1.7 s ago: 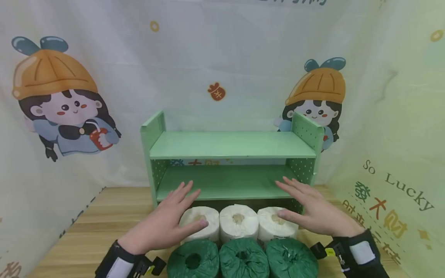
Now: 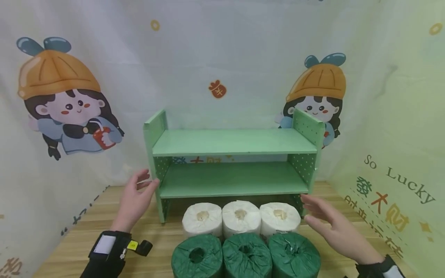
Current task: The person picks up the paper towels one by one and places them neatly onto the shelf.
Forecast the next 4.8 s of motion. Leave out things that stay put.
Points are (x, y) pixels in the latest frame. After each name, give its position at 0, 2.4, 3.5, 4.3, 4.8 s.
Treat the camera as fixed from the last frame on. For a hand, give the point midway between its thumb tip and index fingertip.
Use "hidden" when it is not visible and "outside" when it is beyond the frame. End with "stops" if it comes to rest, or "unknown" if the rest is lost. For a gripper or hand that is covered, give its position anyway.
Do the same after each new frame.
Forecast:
green-wrapped paper roll: (294, 256) (296, 258) (309, 256) (300, 227) (272, 204)
left hand: (153, 171) (164, 184) stops
right hand: (291, 201) (297, 252) (308, 250) (296, 215) (269, 193)

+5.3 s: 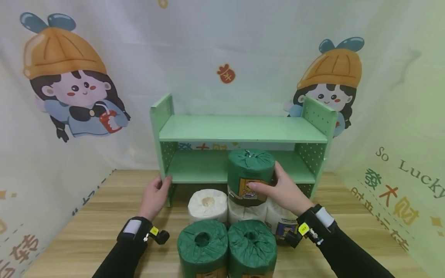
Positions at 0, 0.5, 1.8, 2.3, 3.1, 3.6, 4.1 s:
green-wrapped paper roll: (250, 177) (235, 169) (212, 160) (204, 159) stops
right hand: (249, 168) (235, 163) (212, 159) (213, 157) (211, 160) (226, 162) (251, 189)

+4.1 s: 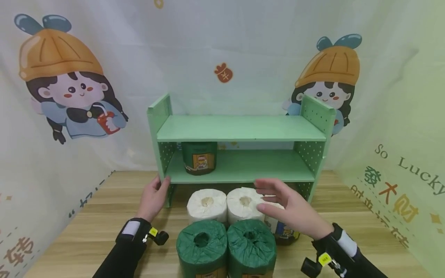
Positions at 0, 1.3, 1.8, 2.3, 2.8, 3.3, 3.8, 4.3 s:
green-wrapped paper roll: (252, 249) (252, 250) (254, 251) (256, 252) (256, 251) (258, 251) (260, 249) (265, 243)
right hand: (250, 188) (252, 237) (251, 242) (253, 240) (253, 240) (254, 240) (256, 237) (261, 230)

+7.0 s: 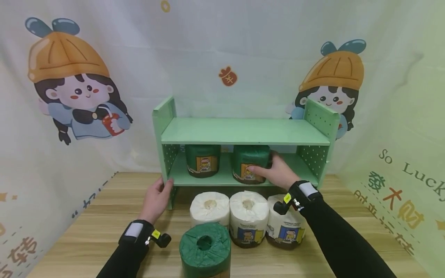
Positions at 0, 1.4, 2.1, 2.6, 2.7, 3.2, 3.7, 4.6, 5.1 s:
right hand: (247, 159) (246, 155) (252, 156) (245, 174) (243, 179) (232, 205) (222, 230) (213, 240) (212, 245)

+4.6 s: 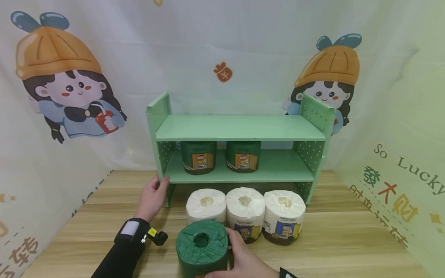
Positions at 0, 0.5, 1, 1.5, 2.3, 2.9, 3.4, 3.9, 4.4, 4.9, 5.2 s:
green-wrapped paper roll: (202, 250) (204, 252) (206, 253) (207, 254) (210, 252) (217, 250) (226, 244) (255, 207) (278, 179) (285, 171) (286, 166)
right hand: (209, 237) (209, 242) (211, 244) (212, 246) (214, 241) (219, 240) (227, 230) (253, 193) (273, 170) (280, 163) (285, 161)

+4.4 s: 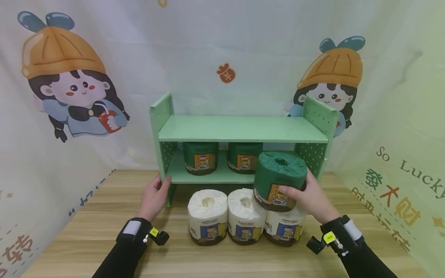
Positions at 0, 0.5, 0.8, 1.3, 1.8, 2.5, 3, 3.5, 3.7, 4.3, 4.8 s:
green-wrapped paper roll: (280, 181) (287, 172) (288, 167) (286, 163) (286, 160) stops
white-wrapped paper roll: (208, 217) (208, 217) (208, 217) (208, 217) (208, 217) (208, 217) (208, 217) (208, 217) (208, 217) (208, 217) (227, 212)
left hand: (169, 170) (169, 170) (169, 170) (169, 170) (169, 170) (169, 171) (168, 170) (171, 173) (188, 186) (197, 202) (202, 205)
right hand: (275, 172) (282, 165) (287, 162) (285, 156) (287, 153) (286, 152) (284, 152) (293, 160) (302, 162) (308, 169) (300, 173)

